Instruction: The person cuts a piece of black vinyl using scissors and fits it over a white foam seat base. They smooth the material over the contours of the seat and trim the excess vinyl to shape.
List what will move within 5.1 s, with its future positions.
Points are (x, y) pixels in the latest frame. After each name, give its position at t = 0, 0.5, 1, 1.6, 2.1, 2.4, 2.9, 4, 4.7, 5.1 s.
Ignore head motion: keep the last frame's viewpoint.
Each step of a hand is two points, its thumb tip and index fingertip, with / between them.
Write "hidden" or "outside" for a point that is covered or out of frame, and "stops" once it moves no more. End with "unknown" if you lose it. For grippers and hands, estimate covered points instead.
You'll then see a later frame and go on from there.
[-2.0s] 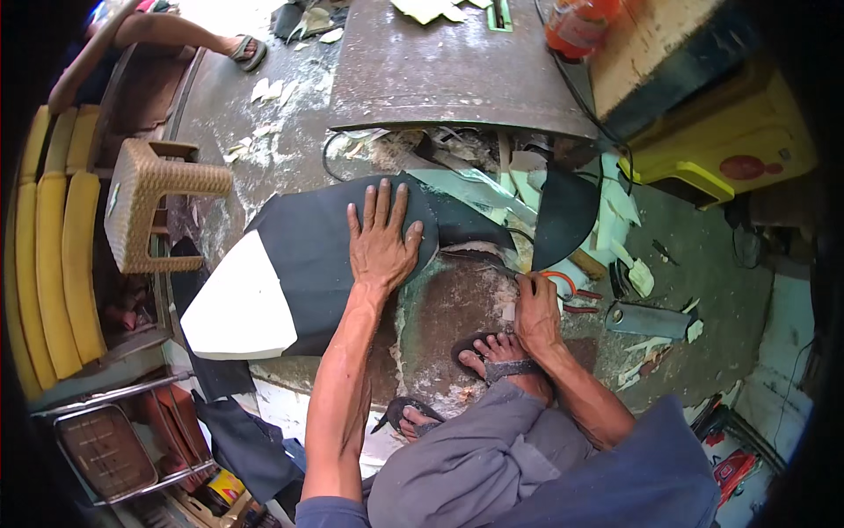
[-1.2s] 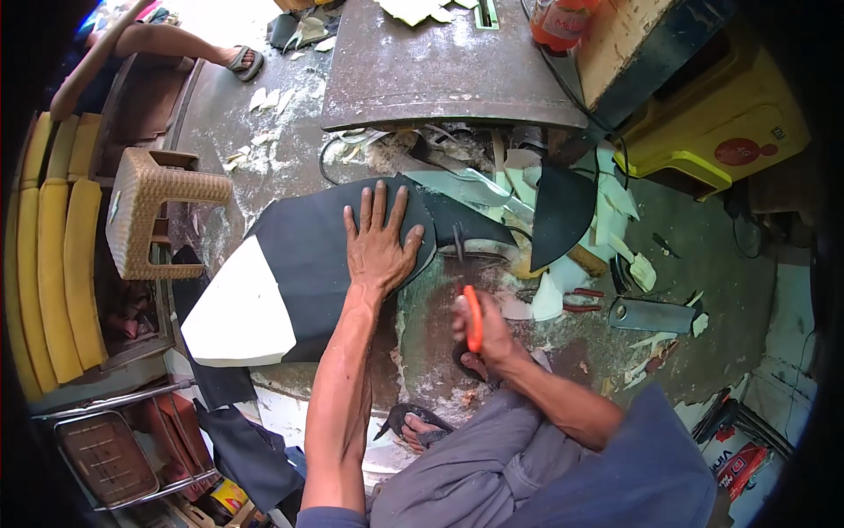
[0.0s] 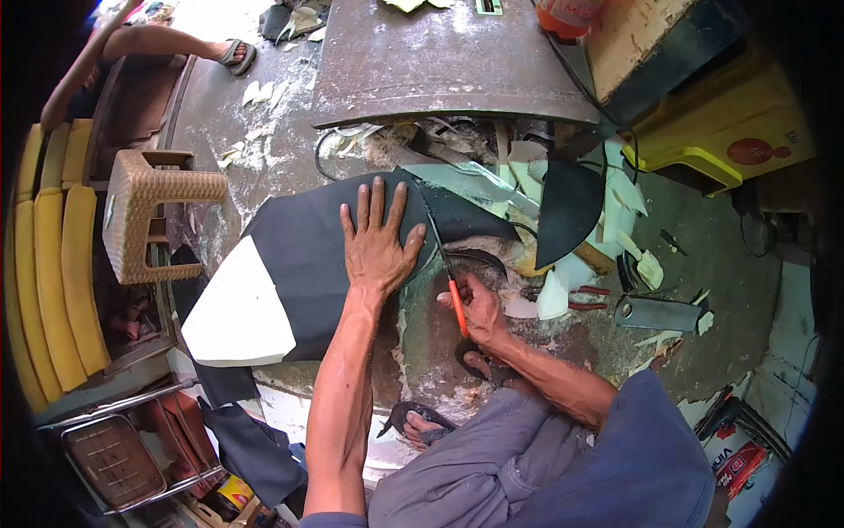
orange-handled scissors: (451, 281) (444, 265) (440, 254) (436, 240) (436, 225) (449, 220) (460, 205) (454, 283) (425, 292) (426, 290)
right hand: (436, 300)/(453, 286) (433, 290)/(455, 276) (428, 278)/(452, 263) (425, 264)/(451, 250) (428, 245)/(451, 237) (439, 236)/(456, 233) (455, 223)/(464, 219) (439, 288)/(455, 276) (406, 303)/(431, 286) (403, 304)/(433, 281)

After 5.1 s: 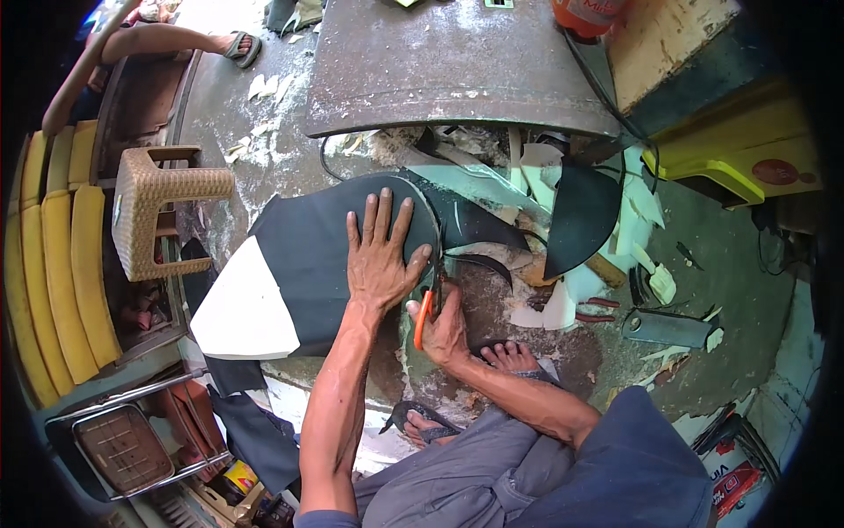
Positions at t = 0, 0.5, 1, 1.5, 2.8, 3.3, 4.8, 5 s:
orange-handled scissors: (431, 293) (433, 293) (455, 286) (454, 266) (438, 224) (452, 211) (415, 225) (418, 236)
black vinyl seat cover piece: (332, 256) (332, 256) (332, 256) (333, 255) (332, 251) (330, 251) (313, 220) (319, 216)
right hand: (407, 307)/(439, 284) (411, 308)/(442, 290) (441, 308)/(463, 287) (441, 294)/(467, 277) (424, 247)/(456, 228) (445, 229)/(473, 224) (399, 234)/(412, 229) (402, 245)/(417, 237)

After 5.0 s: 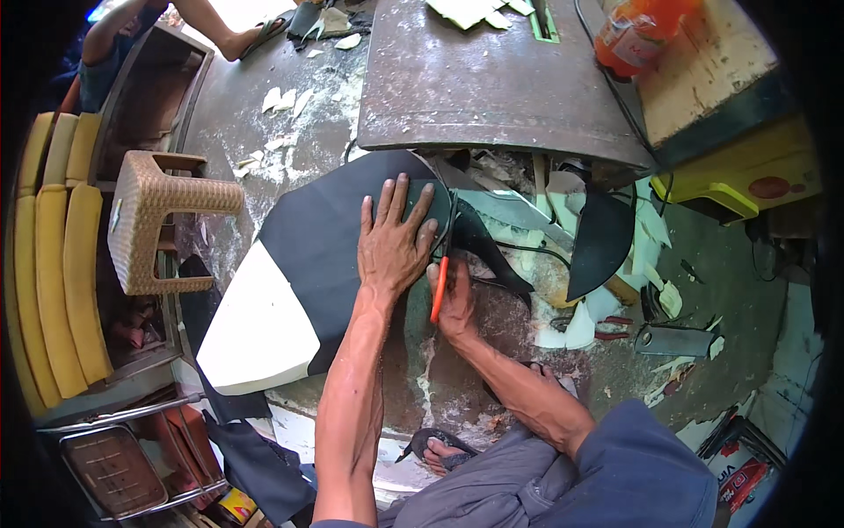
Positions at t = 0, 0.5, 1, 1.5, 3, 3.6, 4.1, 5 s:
orange-handled scissors: (443, 261) (444, 257) (473, 253) (472, 250) (524, 242) stops
black vinyl seat cover piece: (343, 238) (342, 240) (341, 243) (343, 240) (415, 379) (413, 365) (413, 360) (405, 370)
right hand: (428, 270)/(439, 262) (430, 265)/(448, 256) (459, 266)/(470, 262) (459, 266)/(471, 262) (489, 329)/(486, 318) (474, 307)/(474, 287) (477, 306)/(479, 288) (479, 386)/(457, 368)

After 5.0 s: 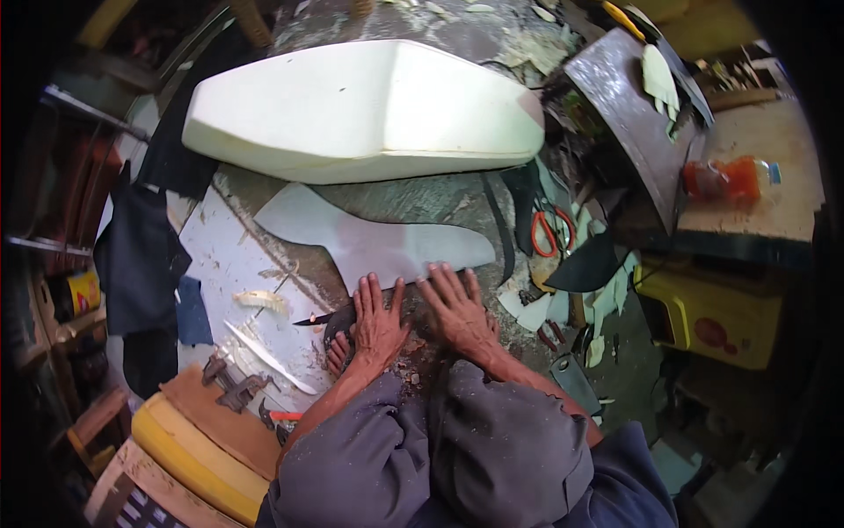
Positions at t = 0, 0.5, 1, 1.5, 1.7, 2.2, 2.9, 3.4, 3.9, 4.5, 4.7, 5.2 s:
orange-handled scissors: (549, 224) (549, 224) (549, 224) (549, 224) (549, 224) (549, 224) (549, 224) (555, 218) (548, 241) (493, 272) (497, 280) (555, 284)
black vinyl seat cover piece: (374, 246) (376, 245) (378, 248) (375, 249) (376, 247) (376, 247) (415, 254) (392, 247) (399, 253) (407, 262) (411, 263) (400, 264)
left hand: (410, 318)/(399, 279) (402, 314)/(392, 279) (448, 275)/(463, 253) (451, 274)/(463, 256) (458, 263)/(467, 244) (463, 241)/(466, 229) (472, 235)/(464, 217) (463, 230)/(456, 221) (443, 225)/(440, 221) (442, 238)/(444, 230) (446, 240)/(444, 230) (433, 249)/(433, 231)
right hand: (431, 304)/(431, 272) (421, 301)/(425, 265) (424, 305)/(423, 277) (425, 315)/(427, 287) (428, 319)/(437, 286) (432, 315)/(439, 281) (480, 246)/(475, 238) (533, 237)/(543, 224) (536, 258)/(544, 252) (476, 299)/(494, 256) (476, 303)/(488, 260) (542, 266)/(554, 263)

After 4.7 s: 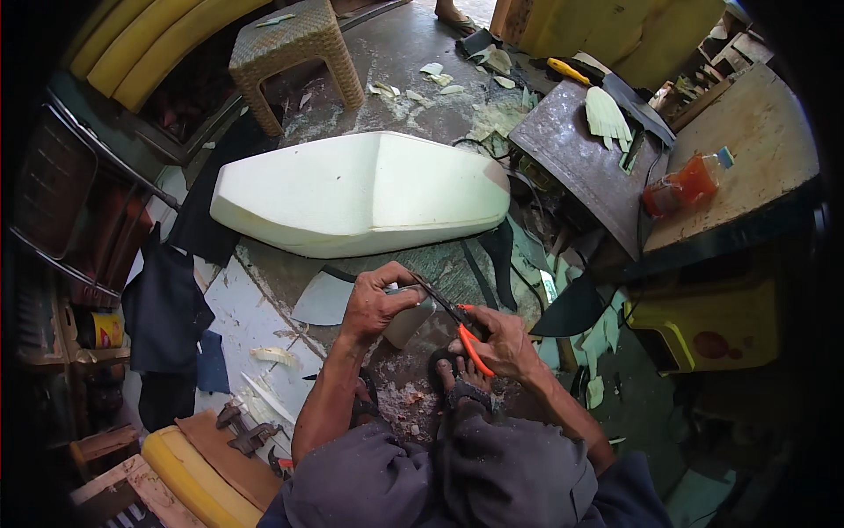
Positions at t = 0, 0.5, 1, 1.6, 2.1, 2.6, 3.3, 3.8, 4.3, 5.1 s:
orange-handled scissors: (462, 323) (533, 330) (549, 335) stops
black vinyl seat cover piece: (393, 317) (382, 316) (304, 297) (275, 287) (259, 202) (371, 265) (351, 267) (351, 297) (364, 294) (355, 290)
white foam seat base: (363, 193) (363, 193) (346, 224) (331, 237) (353, 219) (302, 190) stops
left hand: (419, 296)/(420, 289) (408, 303)/(407, 288) (249, 285)/(241, 261) (258, 251)/(242, 259) (237, 194)/(247, 199) (368, 336)/(340, 312) (275, 270)/(273, 257) (298, 287)/(285, 293) (273, 284)/(282, 279) (269, 282)/(278, 272)
right hand: (453, 348)/(463, 312) (524, 317)/(537, 313) (456, 295)/(463, 297) (412, 319)/(426, 295) (432, 307)/(448, 280) (414, 274)/(426, 249) (407, 229)/(402, 229) (364, 259)/(385, 242) (400, 234)/(407, 243) (400, 204)/(413, 184)

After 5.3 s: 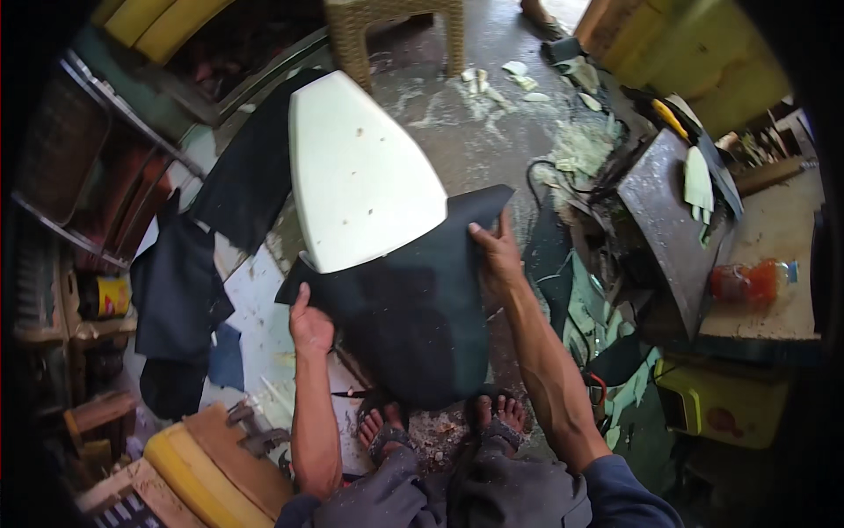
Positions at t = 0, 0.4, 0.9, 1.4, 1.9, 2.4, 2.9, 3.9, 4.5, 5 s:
black vinyl seat cover piece: (411, 306) (414, 304) (409, 310) (416, 303) (448, 294) (443, 296) (447, 297) (435, 291) stops
left hand: (304, 283)/(316, 271) (298, 278)/(308, 272) (310, 271)/(295, 267) (313, 254)/(329, 250) (398, 339)/(391, 334) (387, 332)/(384, 331) (428, 367)/(419, 366) (351, 293)/(351, 286) (344, 292)/(344, 282) (352, 297)/(343, 284)
right hand: (471, 225)/(487, 199) (473, 212)/(481, 195) (441, 221)/(469, 198) (429, 207)/(455, 190) (516, 327)/(517, 329) (505, 340)/(504, 340) (506, 342)/(504, 342) (484, 254)/(489, 252) (485, 254)/(488, 249) (486, 275)/(491, 268)

